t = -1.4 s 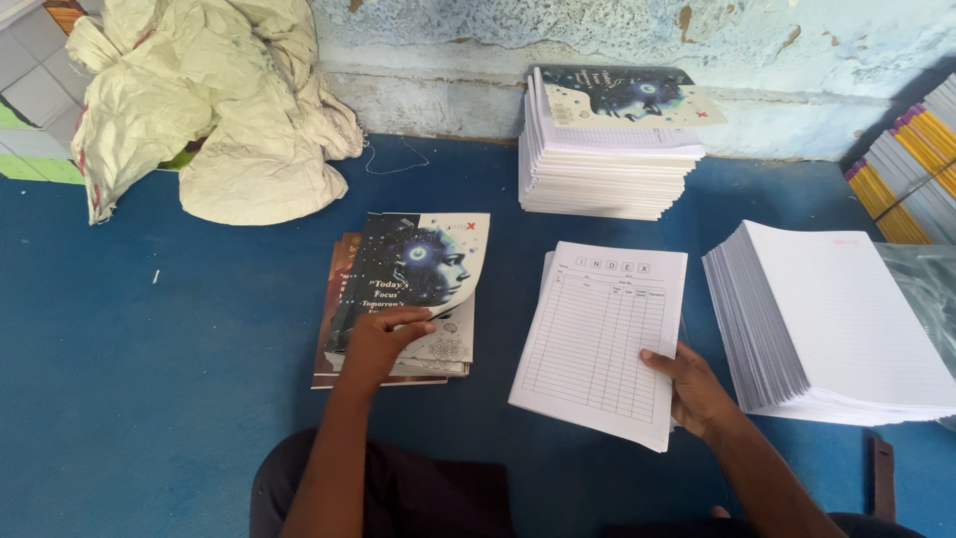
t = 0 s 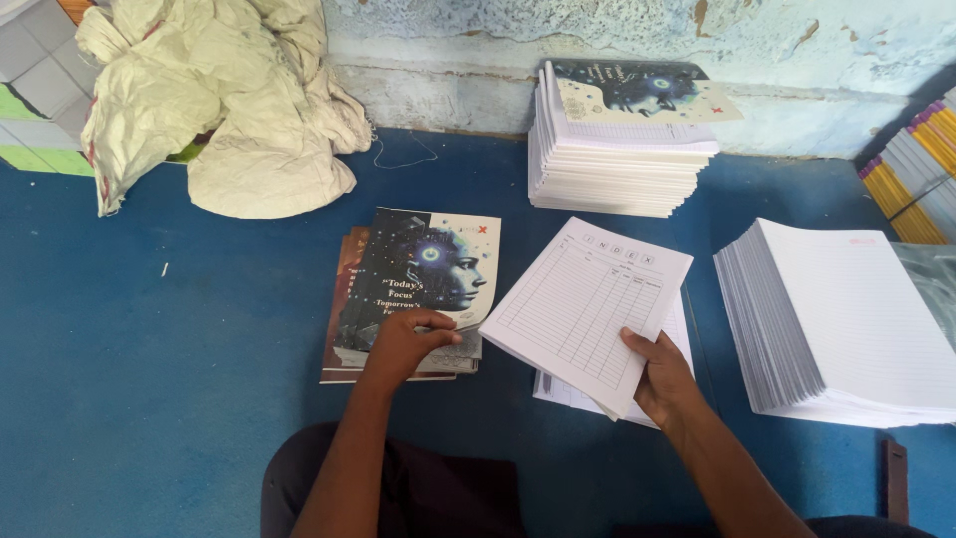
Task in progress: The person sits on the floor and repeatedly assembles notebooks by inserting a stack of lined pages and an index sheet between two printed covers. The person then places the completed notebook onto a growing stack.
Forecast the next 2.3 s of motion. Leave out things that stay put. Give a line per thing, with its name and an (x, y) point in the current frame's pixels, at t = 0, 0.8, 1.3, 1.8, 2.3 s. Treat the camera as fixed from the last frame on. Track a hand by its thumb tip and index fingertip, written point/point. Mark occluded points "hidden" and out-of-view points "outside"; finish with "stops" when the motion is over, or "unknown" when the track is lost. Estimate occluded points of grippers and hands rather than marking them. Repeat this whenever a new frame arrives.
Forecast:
printed notebook cover with a face illustration: (420, 281) (454, 279) (455, 290) (483, 292) (514, 300)
bundle of lined pages with index sheet: (589, 314) (556, 304) (554, 305) (582, 301) (600, 289)
left hand: (458, 340)/(455, 327) (493, 343)/(478, 327) (406, 300)/(376, 302) (407, 294)/(413, 286) (434, 294)/(452, 283)
right hand: (623, 334)/(625, 321) (565, 317)/(567, 307) (560, 317)/(557, 302) (572, 316)/(569, 298) (571, 328)/(566, 298)

